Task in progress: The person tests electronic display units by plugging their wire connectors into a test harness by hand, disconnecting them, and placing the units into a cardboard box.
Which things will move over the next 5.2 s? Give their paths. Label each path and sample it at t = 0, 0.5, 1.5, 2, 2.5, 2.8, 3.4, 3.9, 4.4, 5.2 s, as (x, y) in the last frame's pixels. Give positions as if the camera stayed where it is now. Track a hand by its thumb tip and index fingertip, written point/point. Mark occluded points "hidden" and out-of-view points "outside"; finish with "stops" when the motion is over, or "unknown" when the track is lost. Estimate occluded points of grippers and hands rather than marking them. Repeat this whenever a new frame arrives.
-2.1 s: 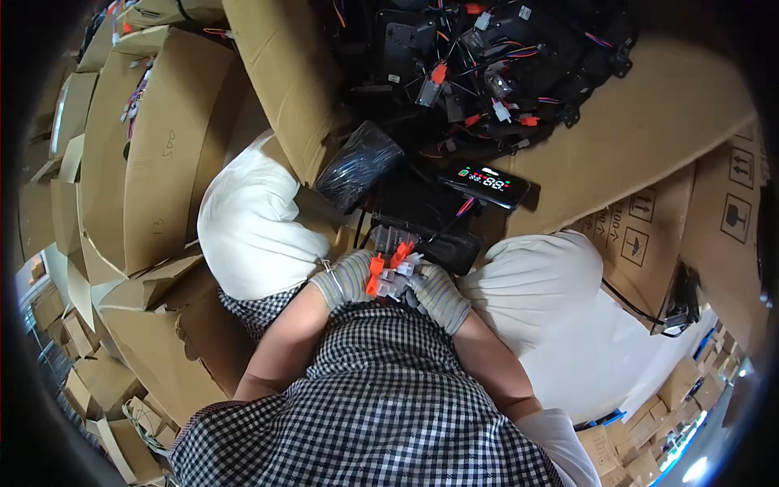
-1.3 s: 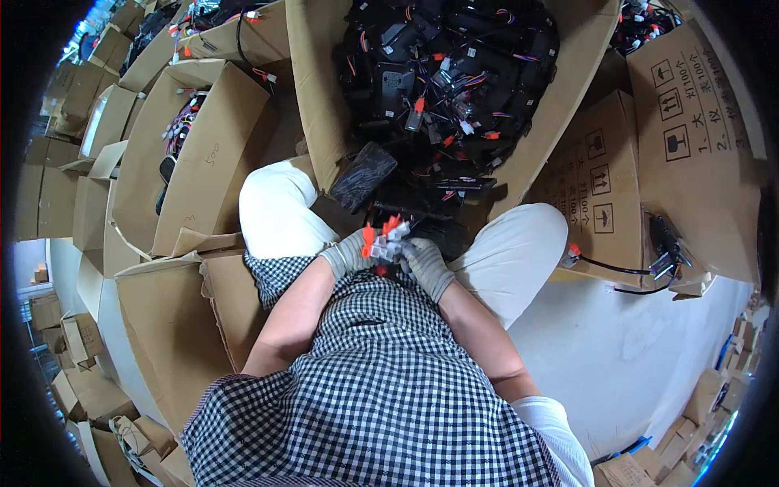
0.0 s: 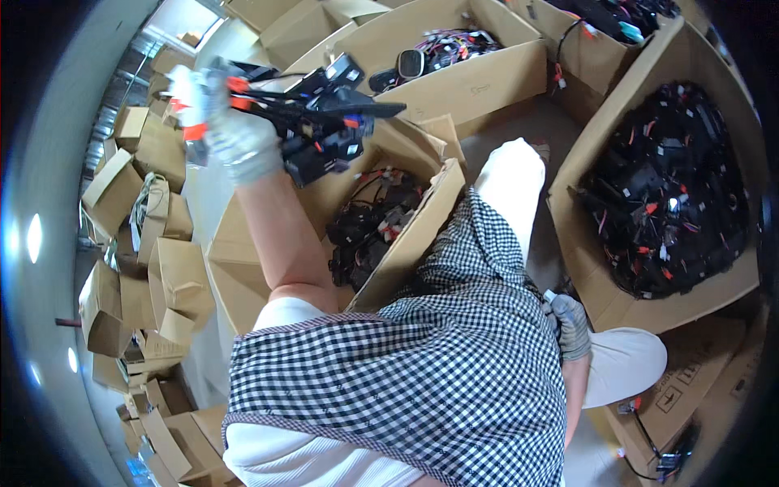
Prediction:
bunch of black display units with wires: (304, 116) (378, 215) hidden hidden hidden hidden hidden hidden hidden hidden
test harness lead with white plug: (549, 296) (559, 302) (618, 241) (603, 245) (583, 250) (568, 254) (548, 276) (569, 276) (549, 288) (545, 287)
black display unit with wires: hidden hidden hidden (611, 227) (598, 219) (579, 209) (603, 221) (605, 229) (589, 232) (587, 232)
left hand: (214, 79)/(215, 75) (363, 192)/(353, 187) (597, 128)/(588, 123) (590, 248)/(589, 240) (583, 206)/(586, 214) (559, 219)/(557, 224) (582, 242)/(586, 237) (568, 257)/(571, 252) (547, 275)/(547, 276) (539, 276)/(545, 275)
right hand: (556, 300)/(545, 310) (570, 306)/(558, 317) (613, 244)/(613, 235) (549, 271)/(551, 263) (565, 266)/(569, 265) (568, 265)/(572, 261) (550, 287)/(548, 282) (569, 282)/(558, 288) (548, 287)/(540, 297) (546, 289)/(540, 295)

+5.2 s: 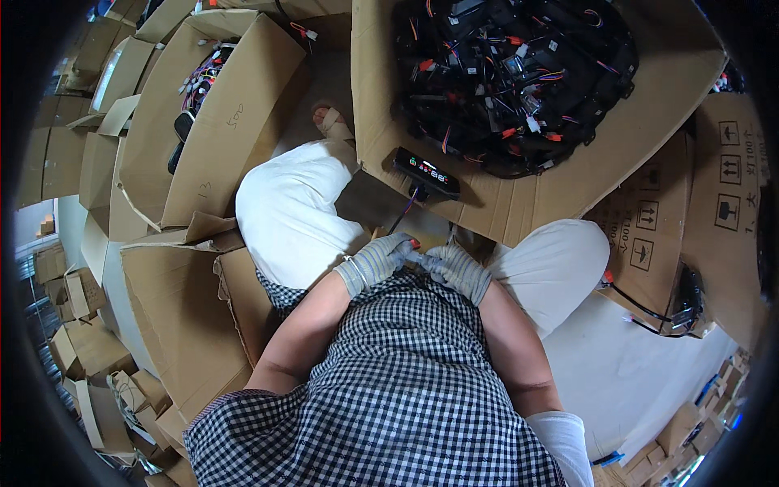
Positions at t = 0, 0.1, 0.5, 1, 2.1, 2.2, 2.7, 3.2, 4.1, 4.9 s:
test harness lead with white plug: (419, 258) (410, 251) hidden hidden hidden hidden hidden hidden hidden (459, 186)
black display unit with wires: (426, 173) (409, 169) (421, 194) (417, 185) (424, 183) (426, 182) hidden hidden hidden (405, 189)
left hand: (406, 252)/(413, 245) (405, 255)/(409, 247) (433, 256)/(435, 237) (434, 244)/(437, 228) (435, 229)/(434, 218) (437, 227)/(437, 215) (438, 216)/(439, 205) (437, 217)/(439, 202) (427, 218)/(431, 198) (423, 251)/(425, 242)
right hand: (421, 260)/(420, 268) (428, 247)/(423, 252) (494, 150)/(486, 152) (501, 132)/(490, 131) (498, 145)/(484, 145) (494, 147)/(481, 152) (473, 188)/(467, 192) (463, 183)/(464, 199) (460, 189)/(466, 194) (456, 181)/(456, 192)

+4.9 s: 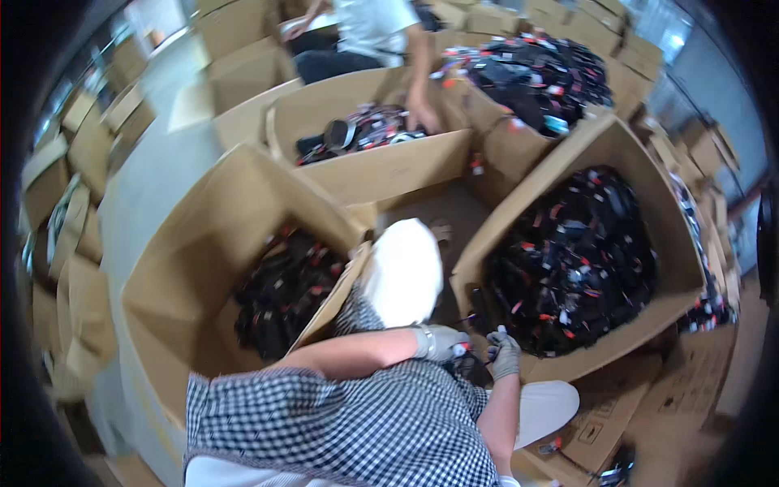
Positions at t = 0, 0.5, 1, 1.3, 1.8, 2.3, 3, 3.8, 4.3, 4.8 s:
test harness lead with white plug: (500, 331) (507, 328) (518, 314) (511, 323) (496, 342) (481, 355) (465, 362) (457, 362) (527, 336) (473, 327)
black display unit with wires: (481, 307) (496, 300) (505, 301) (505, 299) (505, 294) (504, 297) (505, 300) (504, 298) (503, 304) (508, 297)
black display unit with wires: hidden hidden (524, 297) (500, 311) (508, 326) (507, 334) (501, 337) (501, 337) (497, 335) (504, 327)
left hand: (463, 352)/(465, 349) (459, 352)/(468, 341) (465, 320)/(469, 311) (478, 313)/(476, 298) (478, 323)/(479, 318) (461, 352)/(467, 344) (451, 356)/(454, 348) (451, 356)/(449, 347) (463, 368)/(461, 367) (479, 310)/(482, 303)
right hand: (502, 327)/(495, 334) (520, 322)/(513, 321) (516, 315)/(509, 314) (450, 340)/(448, 334) (496, 348)/(484, 351) (489, 359)/(477, 369) (463, 356)/(456, 367) (454, 357)/(450, 368) (537, 333)/(533, 330) (477, 330)/(473, 333)

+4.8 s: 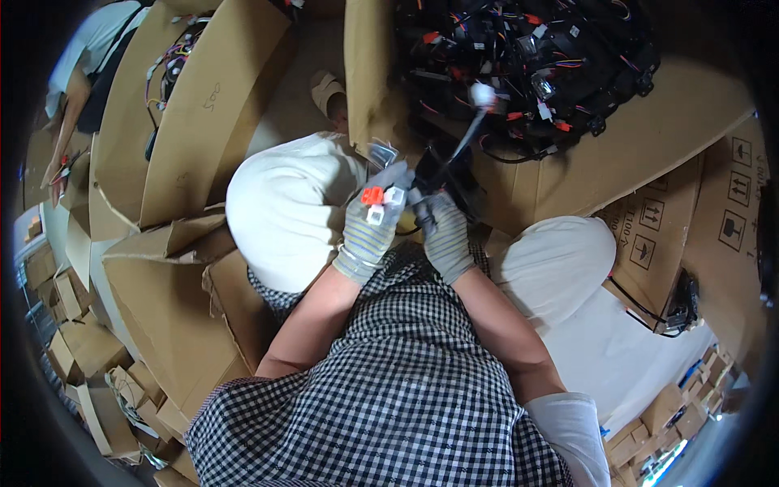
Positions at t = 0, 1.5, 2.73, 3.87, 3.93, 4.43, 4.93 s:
test harness lead with white plug: (417, 198) (488, 176) (446, 222) (431, 245) (424, 245) (414, 245) (511, 170)
black display unit with wires: (453, 185) (440, 170) (446, 173) (446, 171) (433, 179) stops
black display unit with wires: (448, 158) (466, 160) (482, 176) (480, 171) (468, 176) (460, 178) (461, 175)
left hand: (402, 189)/(403, 171) (444, 246)/(442, 215) (436, 237)/(435, 217) (408, 251)/(410, 232) (402, 255)/(403, 237) (393, 259)/(396, 240) (400, 224)/(398, 206)
right hand: (425, 201)/(424, 203) (490, 181)/(479, 167) (465, 220)/(446, 229) (431, 241)/(423, 258) (421, 241)/(416, 257) (409, 239)/(409, 256) (507, 170)/(494, 178)

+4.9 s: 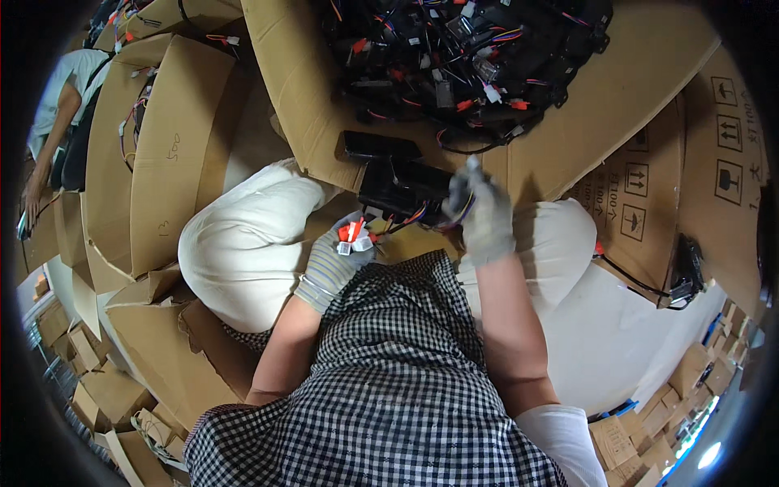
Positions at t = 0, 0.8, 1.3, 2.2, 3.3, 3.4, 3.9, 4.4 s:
test harness lead with white plug: (473, 163) (484, 119) (466, 164) (420, 269) (458, 159) (470, 125) (436, 142) hidden
black display unit with wires: (380, 147) (371, 137) (358, 146) (374, 147) (364, 153) (356, 159) hidden hidden
black display unit with wires: (392, 192) (397, 172) (404, 182) (415, 198) (409, 205) (399, 213) (382, 208) hidden
black display unit with wires: (424, 178) (418, 149) (405, 172) (426, 182) (425, 176) (416, 185) hidden hidden
black display unit with wires: hidden (454, 127) (424, 160) (443, 155) (428, 156) (421, 168) (373, 157) hidden
black display unit with wires: hidden hidden hidden hidden hidden hidden (423, 115) (391, 157)
left hand: (368, 238)/(365, 220) (360, 234)/(365, 236) (382, 224)/(392, 197) (391, 264)/(390, 252) (363, 260)/(365, 255) (368, 294)/(363, 287) (385, 293)/(400, 277) (348, 227)/(346, 202)
right hand: (469, 165)/(459, 175) (480, 122)/(474, 120) (394, 236)/(384, 217) (425, 276)/(432, 271) (458, 167)/(455, 175) (467, 127)/(462, 132) (454, 115)/(445, 112) (383, 217)/(385, 206)

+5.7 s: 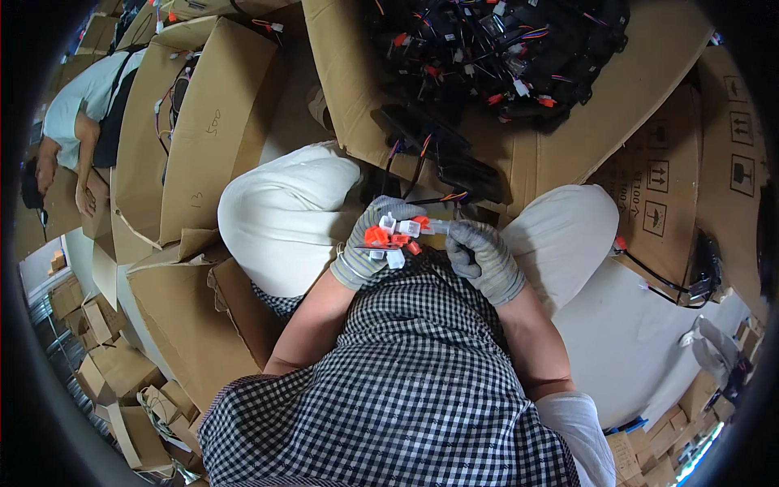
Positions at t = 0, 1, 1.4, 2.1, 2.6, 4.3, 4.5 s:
test harness lead with white plug: (439, 226) (417, 265) (418, 259) (448, 252) (440, 231) hidden (468, 243)
black display unit with wires: hidden hidden hidden (402, 189) (105, 271) hidden hidden
black display unit with wires: (441, 136) (442, 158) (444, 154) hidden hidden hidden hidden
small bunch of black display units with cables: hidden hidden (680, 379) (680, 379) (680, 379) (698, 389) hidden
left hand: (412, 234)/(419, 218) (395, 270)/(398, 265) (391, 257)/(399, 257) (320, 169)/(304, 147) (89, 320)/(82, 299) unknown
right hand: (460, 222)/(446, 239) (422, 267)/(426, 271) (421, 258)/(420, 262) (468, 255)/(463, 272) (453, 235)/(446, 250) (492, 249)/(473, 256) (481, 249)/(462, 258)

